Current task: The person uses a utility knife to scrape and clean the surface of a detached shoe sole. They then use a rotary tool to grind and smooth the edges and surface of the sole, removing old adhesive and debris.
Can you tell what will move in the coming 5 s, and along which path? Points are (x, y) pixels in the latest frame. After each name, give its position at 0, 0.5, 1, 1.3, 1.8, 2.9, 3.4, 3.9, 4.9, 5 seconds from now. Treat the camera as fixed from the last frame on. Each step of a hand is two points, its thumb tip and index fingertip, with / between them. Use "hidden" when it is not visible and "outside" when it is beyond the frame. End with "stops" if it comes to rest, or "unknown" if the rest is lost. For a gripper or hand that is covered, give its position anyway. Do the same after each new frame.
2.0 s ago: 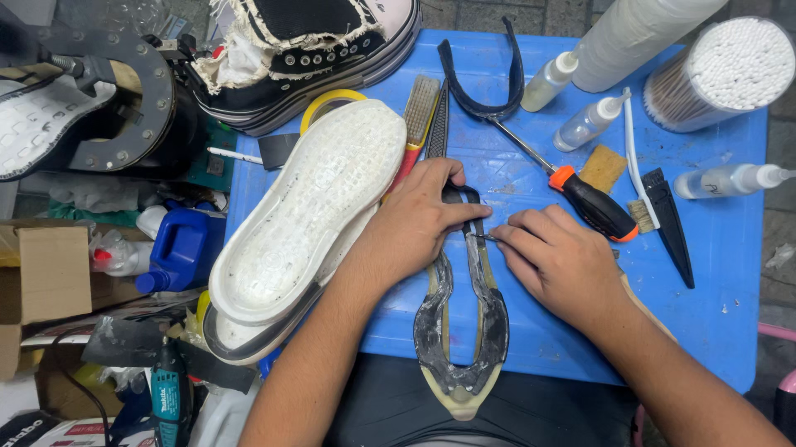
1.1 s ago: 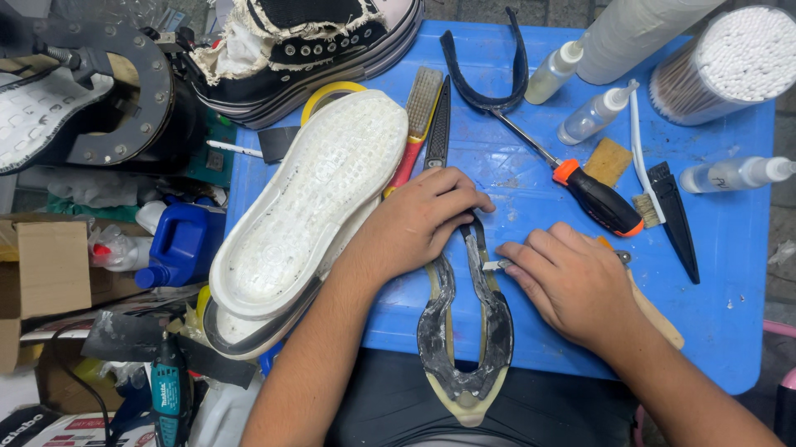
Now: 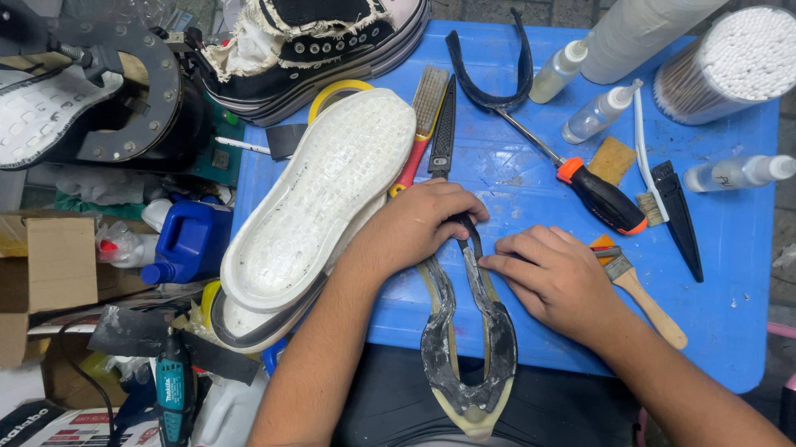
grey and red utility knife: (606, 252) (610, 258) (612, 252) (612, 250) (608, 250) (547, 249) (520, 222) (518, 228) (489, 259) (489, 259)
left hand: (471, 238)/(481, 214) (473, 238)/(485, 214) (474, 237)/(483, 213) (475, 238)/(486, 214) (473, 237)/(484, 213) (484, 246)/(505, 217) (495, 225)/(493, 199) (497, 234)/(500, 200) (476, 245)/(493, 217) (474, 247)/(497, 220)
right hand: (502, 277)/(486, 261) (503, 271)/(487, 253) (510, 283)/(490, 264) (509, 281)/(490, 264) (503, 274)/(486, 253) (515, 250)/(529, 235) (534, 244)/(526, 215) (527, 247)/(523, 225) (511, 273)/(494, 254) (509, 270)/(496, 254)

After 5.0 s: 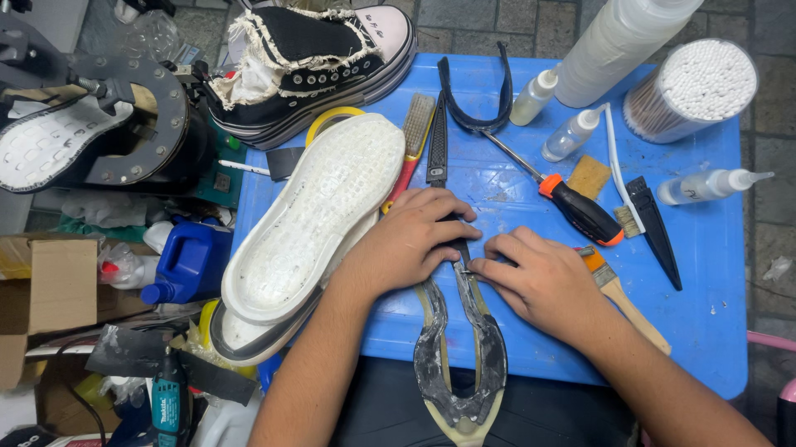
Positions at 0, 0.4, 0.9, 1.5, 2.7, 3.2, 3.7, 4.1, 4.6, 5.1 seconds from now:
grey and red utility knife: (470, 272) (580, 253) (579, 257) (582, 255) (587, 262) (580, 264) (583, 261) (585, 258) (584, 254) (579, 246)
left hand: (455, 261)/(476, 235) (455, 264)/(472, 239) (455, 261)/(471, 240) (456, 259)/(470, 240) (475, 389)/(484, 381) unknown

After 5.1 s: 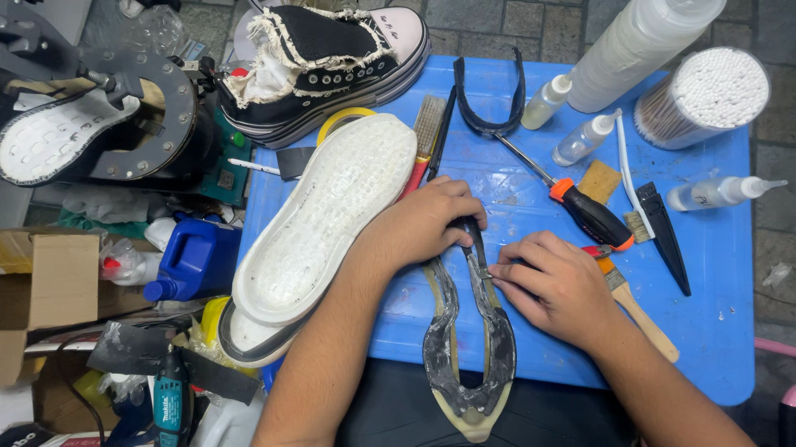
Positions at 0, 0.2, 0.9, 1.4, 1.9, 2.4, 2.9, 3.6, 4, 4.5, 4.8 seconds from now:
grey and red utility knife: (595, 251) (596, 250) (597, 250) (596, 251) (597, 252) (600, 258) (593, 255) (595, 264) stops
right hand: (498, 285)/(496, 271) (498, 280)/(498, 267) (497, 278)/(501, 269) (494, 272)/(498, 263) (495, 272)/(499, 265) (497, 270)/(489, 254) (507, 275)/(487, 260) (509, 282)/(485, 269) (509, 287)/(486, 273) stops

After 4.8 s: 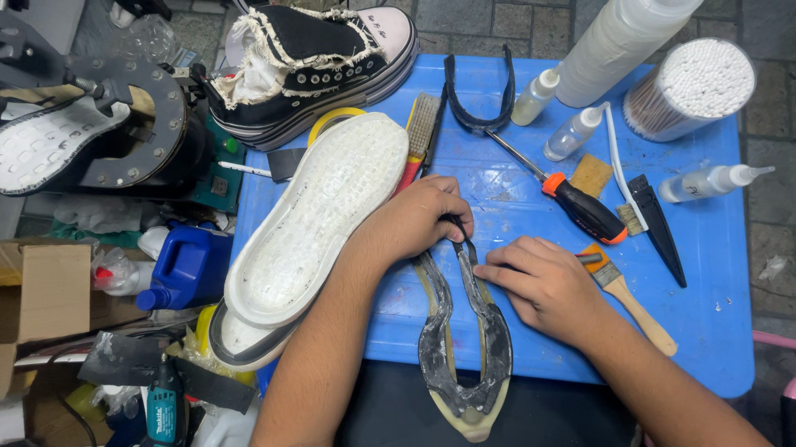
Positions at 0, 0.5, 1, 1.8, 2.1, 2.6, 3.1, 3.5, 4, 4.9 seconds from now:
grey and red utility knife: (588, 258) (592, 257) (592, 259) (494, 287) (486, 283) (484, 271) (474, 267) (476, 267) (481, 270) hidden
right hand: (503, 283)/(479, 270) (501, 284)/(481, 268) (499, 289)/(480, 274) (489, 299)/(478, 271) (485, 287)/(470, 263) (484, 274)/(473, 264) (478, 276)/(468, 264) (479, 274)/(467, 265) (489, 282)/(476, 262) (491, 291)/(482, 271)

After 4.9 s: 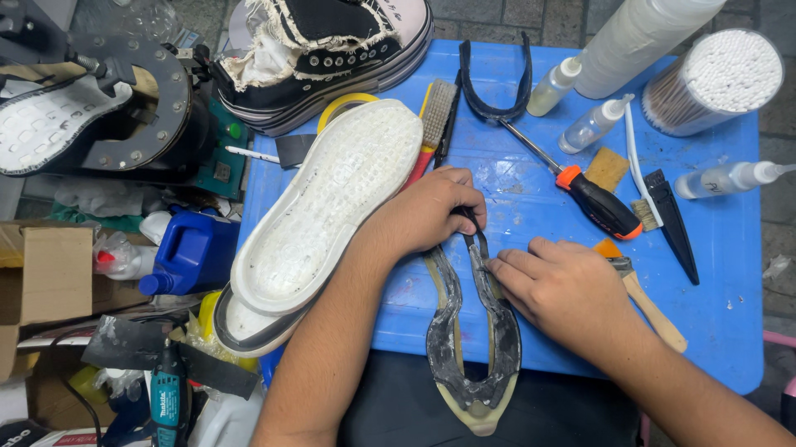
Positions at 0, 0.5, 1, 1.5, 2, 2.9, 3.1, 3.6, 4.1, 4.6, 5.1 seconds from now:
grey and red utility knife: hidden hidden (478, 254) (502, 258) (526, 262) (560, 277) (554, 273) (551, 271) (546, 244) (548, 255) (541, 256)
right hand: (505, 285)/(496, 265) (499, 283)/(494, 264) (499, 278)/(492, 259) (506, 286)/(493, 266) (520, 275)/(511, 259) (515, 271)/(501, 252) (501, 270)/(493, 256) (498, 275)/(496, 264) (498, 257)/(508, 248) (498, 269)/(514, 262) (494, 265)/(505, 252)

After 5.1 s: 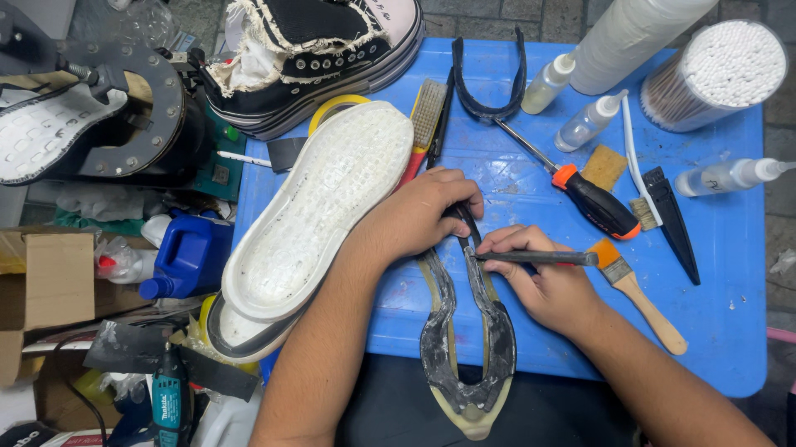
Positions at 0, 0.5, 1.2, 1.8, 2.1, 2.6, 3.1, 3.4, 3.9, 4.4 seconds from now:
grey and red utility knife: (539, 257) (537, 261) (532, 321) (534, 320) (530, 313) (534, 315) (529, 309) (549, 320) (545, 254) (529, 213)
right hand: (491, 267)/(502, 253) (491, 263)/(500, 254) (495, 292)/(498, 284) (496, 290)/(505, 281) (492, 290)/(509, 283) (492, 289)/(509, 283) (488, 283)/(504, 277) (505, 297)/(521, 294) (501, 276)/(510, 251) (497, 261)/(510, 225)

